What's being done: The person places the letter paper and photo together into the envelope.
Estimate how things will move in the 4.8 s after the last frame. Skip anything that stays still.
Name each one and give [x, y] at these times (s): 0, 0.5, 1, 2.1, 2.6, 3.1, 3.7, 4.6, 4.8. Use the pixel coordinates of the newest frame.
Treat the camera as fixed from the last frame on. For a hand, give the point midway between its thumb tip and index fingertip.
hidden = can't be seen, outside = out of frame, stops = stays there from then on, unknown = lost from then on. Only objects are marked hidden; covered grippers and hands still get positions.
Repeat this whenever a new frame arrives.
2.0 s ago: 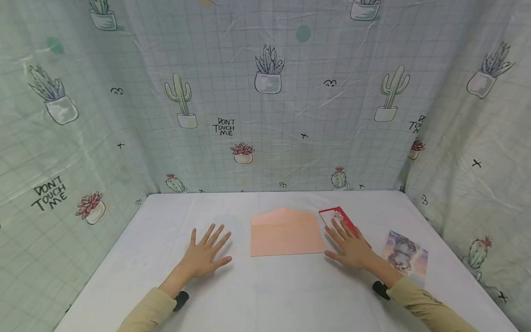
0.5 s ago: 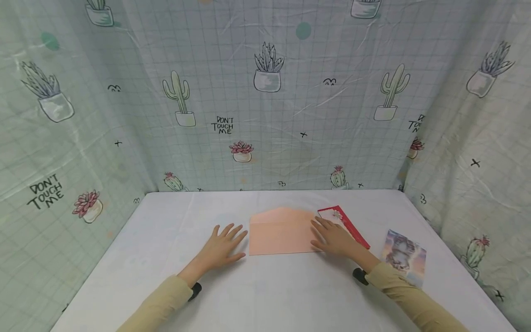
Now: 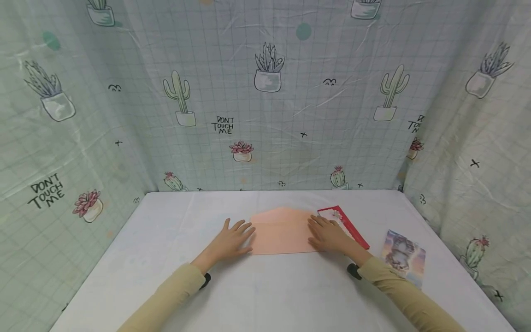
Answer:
right hand: [307, 231] [302, 231] [300, 229] [300, 229] [301, 229] [316, 230] [352, 233] [396, 241] [400, 242]

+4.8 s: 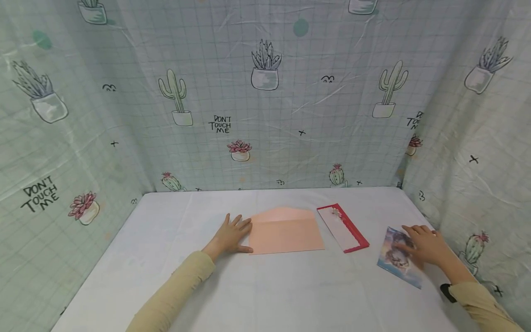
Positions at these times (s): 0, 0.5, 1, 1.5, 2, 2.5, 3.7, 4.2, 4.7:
kitten photo: [401, 255] [401, 255] [401, 254] [399, 255] [399, 255] [399, 254] [405, 244] [389, 224] [362, 215]
right hand: [399, 239] [399, 239] [398, 240] [400, 241] [402, 242] [403, 240] [416, 221] [413, 211] [384, 207]

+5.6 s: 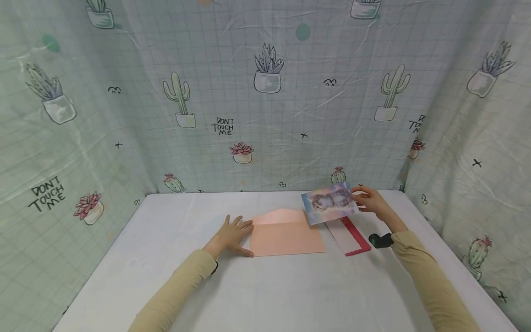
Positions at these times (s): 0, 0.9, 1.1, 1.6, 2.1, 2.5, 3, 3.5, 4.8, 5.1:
kitten photo: [330, 203] [324, 200] [323, 202] [319, 205] [314, 206] [307, 207] [302, 212] [294, 215] [287, 222] [288, 223]
right hand: [350, 194] [344, 192] [343, 194] [338, 194] [331, 195] [323, 196] [317, 198] [307, 201] [300, 207] [304, 208]

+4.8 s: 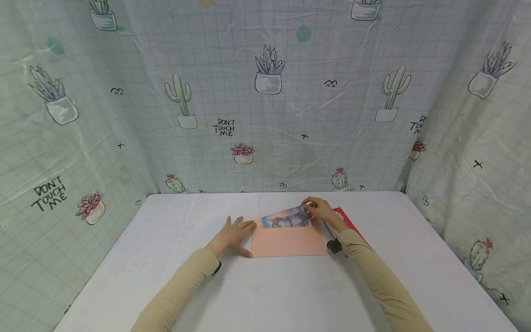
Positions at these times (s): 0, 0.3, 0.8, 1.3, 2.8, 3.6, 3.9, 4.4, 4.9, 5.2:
right hand: [301, 207] [304, 208] [306, 211] [306, 215] [304, 224] [304, 226] stops

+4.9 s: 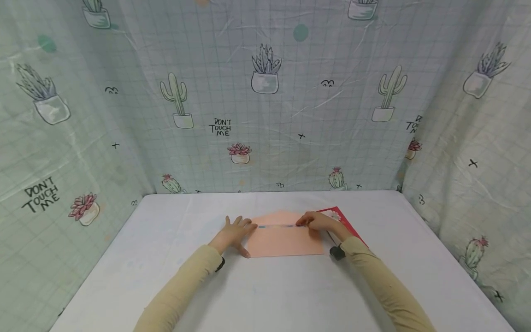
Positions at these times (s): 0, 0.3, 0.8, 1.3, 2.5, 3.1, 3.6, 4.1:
right hand: [303, 226] [305, 226] [311, 225] [319, 221] [337, 213] [337, 217] [339, 218] [343, 212]

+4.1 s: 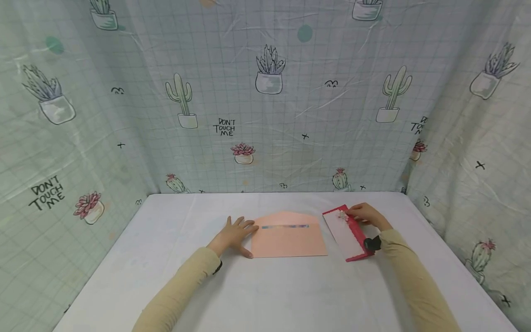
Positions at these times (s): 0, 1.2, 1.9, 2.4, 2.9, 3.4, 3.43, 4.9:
red-bordered letter paper: [348, 232] [341, 224] [337, 211] [335, 212] [335, 213] [336, 209] [336, 209] [327, 211]
right hand: [347, 213] [356, 207] [360, 208] [358, 209] [359, 210] [359, 208] [359, 208] [351, 203]

